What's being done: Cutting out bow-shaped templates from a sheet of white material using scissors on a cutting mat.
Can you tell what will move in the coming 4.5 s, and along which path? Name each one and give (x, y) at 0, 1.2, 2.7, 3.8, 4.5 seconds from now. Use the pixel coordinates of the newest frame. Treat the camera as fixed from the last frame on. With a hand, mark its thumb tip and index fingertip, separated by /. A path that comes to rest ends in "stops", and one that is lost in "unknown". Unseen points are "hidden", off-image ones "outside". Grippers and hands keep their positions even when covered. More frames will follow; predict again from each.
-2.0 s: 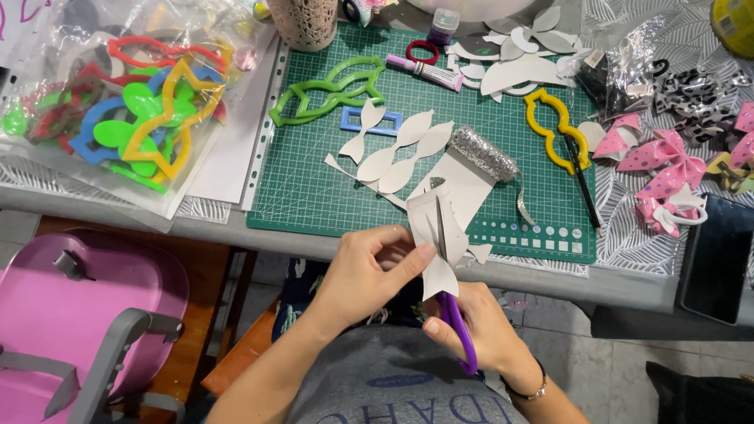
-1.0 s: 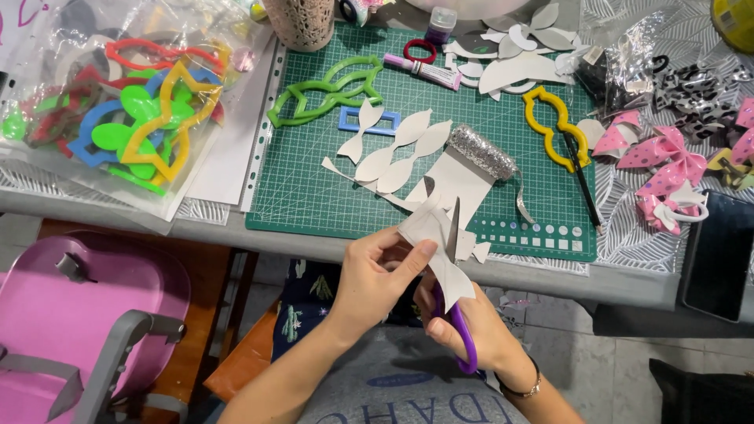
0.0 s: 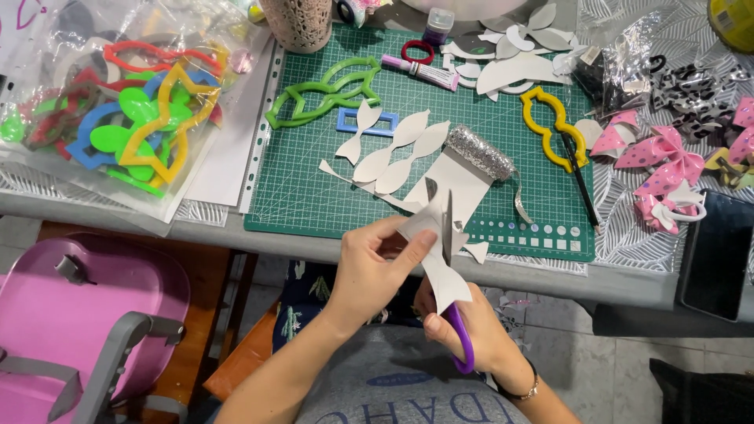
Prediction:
white bow piece with notched ends: (435, 251) (431, 274) (424, 284) (392, 242) (393, 248)
left hand: (433, 236)/(428, 247) (431, 243)/(410, 272) (436, 249)/(401, 274) (410, 242)/(412, 251) (410, 252)/(415, 254)
right hand: (426, 316)/(433, 331) (430, 321)/(445, 321) (435, 320)/(453, 318) (457, 329)/(466, 312) (459, 338)/(484, 316)

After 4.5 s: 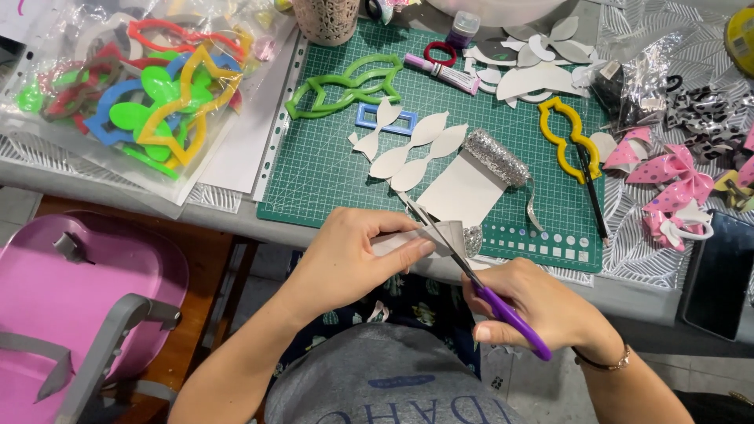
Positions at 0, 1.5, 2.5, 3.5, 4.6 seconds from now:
purple-handled scissors: (474, 278) (472, 280) (453, 275) (455, 270) (452, 259)
white bow piece with notched ends: (412, 240) (426, 248) (430, 251) (430, 251) (411, 233)
left hand: (430, 244)/(432, 248) (441, 253)/(442, 255) (440, 244)/(439, 255) (448, 247)/(447, 260) (434, 235)/(434, 228)
right hand: (472, 333)/(495, 315) (468, 337)/(485, 316) (438, 324)/(445, 313) (433, 310)/(448, 308) (417, 293)/(436, 288)

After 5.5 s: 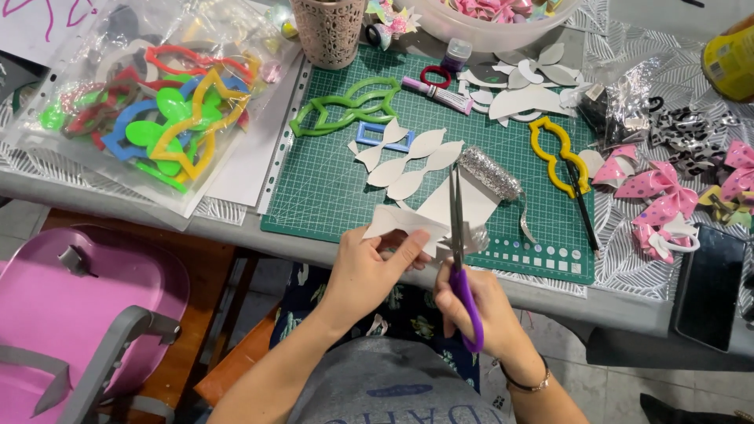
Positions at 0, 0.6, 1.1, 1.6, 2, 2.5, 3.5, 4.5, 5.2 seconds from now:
purple-handled scissors: (457, 261) (492, 226) (445, 285) (442, 281) (442, 284) (442, 286) (448, 292) stops
white bow piece with notched ends: (408, 227) (435, 217) (429, 205) (432, 210) (432, 211) (432, 213) (438, 220) (444, 232) (448, 241)
left hand: (430, 234)/(425, 259) (432, 232)/(429, 233) (427, 232)/(424, 237) (431, 242)/(432, 242) (430, 242)/(432, 245) (431, 243)/(433, 244) (435, 251)/(436, 253) (437, 252)/(439, 262) (437, 259)/(438, 266)
right hand: (436, 294)/(442, 303) (443, 248)/(447, 252) (427, 329)/(427, 319) (420, 321)/(423, 312) (421, 325)/(423, 311) (419, 322)/(427, 315) (426, 329)/(440, 327) (434, 333)/(450, 326) (438, 336)/(456, 328)

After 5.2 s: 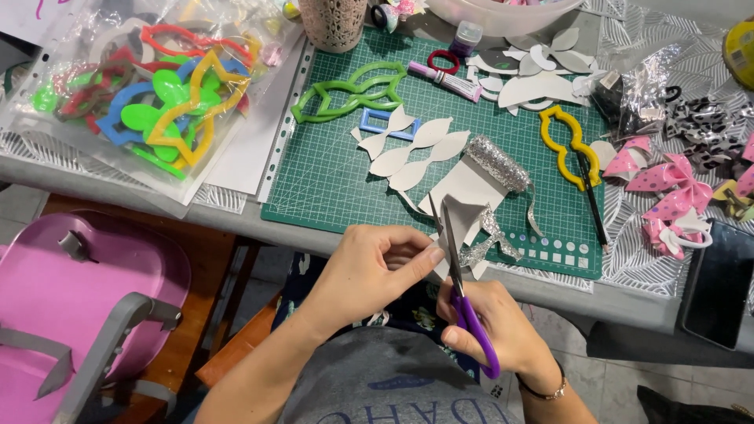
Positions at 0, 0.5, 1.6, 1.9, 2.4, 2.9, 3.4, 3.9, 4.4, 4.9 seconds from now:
white bow piece with notched ends: (454, 236) (453, 239) (447, 246) (447, 250) (447, 254) (451, 257) (460, 255) (456, 256) (455, 263) (452, 267)
left hand: (442, 253)/(442, 261) (440, 253)/(444, 259) (443, 246)/(443, 251) (444, 250)/(446, 255) (444, 239)/(442, 242) (445, 245)/(447, 245) (449, 243)/(451, 239) (445, 244)/(446, 242) stops
right hand: (442, 332)/(460, 324) (443, 331)/(456, 320) (433, 323)/(447, 320) (431, 323)/(444, 319) (431, 326)/(443, 323) (431, 326)/(443, 322) (443, 330)/(441, 319) (434, 322)/(441, 319) (434, 325)/(439, 315) (430, 322)/(441, 322)

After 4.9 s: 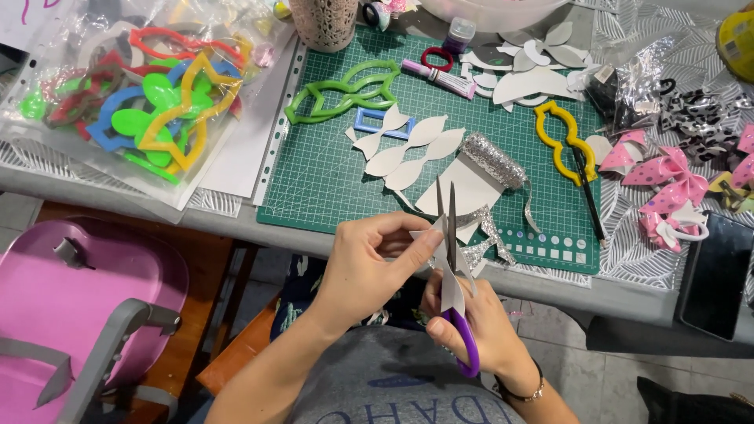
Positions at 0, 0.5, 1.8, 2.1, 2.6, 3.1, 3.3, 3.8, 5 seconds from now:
purple-handled scissors: (451, 280) (455, 281) (446, 279) (584, 268) (580, 282) (605, 297) (712, 344) (596, 281) outside
white bow piece with notched ends: (447, 265) (441, 274) (419, 275) (377, 206) (397, 180) stops
rolled silver glitter sheet with white backing: (474, 179) (474, 179) (474, 179) (474, 179) (474, 179) (474, 179) (474, 179) (474, 179) (484, 192)
white double-leaf bow cutout: (405, 146) (405, 146) (405, 146) (405, 146) (405, 146) (405, 146) (405, 146) (405, 146) (414, 173)
white double-leaf bow cutout: (424, 159) (424, 159) (424, 159) (424, 159) (424, 159) (424, 159) (424, 159) (424, 159) (441, 178)
ragged white and silver offcut: (485, 237) (485, 237) (485, 237) (485, 237) (485, 237) (485, 237) (498, 253) (515, 275) outside
left hand: (437, 238)/(438, 239) (441, 246)/(442, 251) (427, 248)/(424, 257) (383, 183)/(381, 182) (420, 239)/(414, 218) (434, 238)/(429, 230) (519, 318)/(521, 299) (478, 258)/(475, 254) (445, 221)/(455, 221)
right hand: (426, 320)/(438, 320) (436, 323)/(447, 321) (422, 312)/(449, 312) (548, 294)/(526, 293) (526, 290)/(536, 303) (542, 297)/(553, 307) (639, 321)/(644, 331) (533, 288)/(553, 296) outside

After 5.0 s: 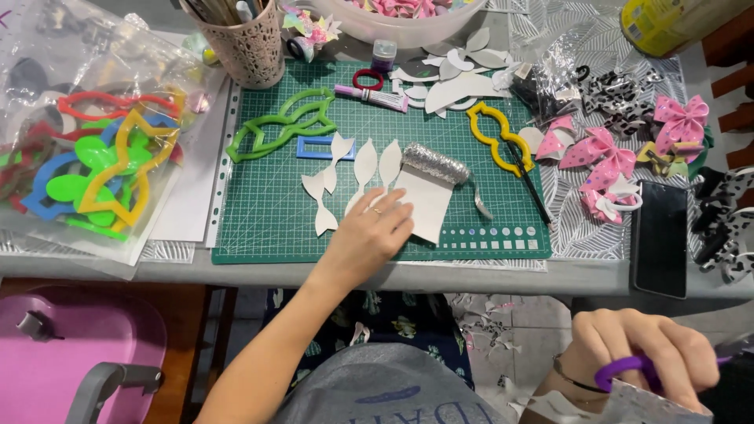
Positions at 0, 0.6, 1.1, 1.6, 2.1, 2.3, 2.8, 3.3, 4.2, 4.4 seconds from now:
purple-handled scissors: (701, 357) (492, 236) (468, 243) (467, 236) (469, 220) (496, 232) (472, 231) (465, 223) (431, 274) (430, 271)
rolled silver glitter sheet with white backing: (426, 191) (443, 169) stops
ragged white and silver offcut: (619, 406) (449, 262) (408, 268) (408, 254) (398, 253) (393, 242) (389, 240) (386, 241) (398, 244) (396, 245)
left hand: (398, 224)/(407, 223) (419, 237)/(416, 261) (406, 248)/(413, 240) (400, 234)/(409, 231) (392, 233)/(401, 237) (382, 215)/(393, 225) (380, 215)/(389, 227) (411, 229)/(416, 228) (420, 234)/(418, 246) (418, 236)/(418, 246)
right hand: (710, 403)/(697, 394) (450, 270)/(476, 260) (414, 272)/(444, 264) (430, 270)/(449, 265) (427, 252)/(447, 250) (438, 251)/(464, 249) (430, 255)/(451, 255) (434, 224)/(452, 231) (414, 313)/(418, 308) (412, 309)/(416, 303)

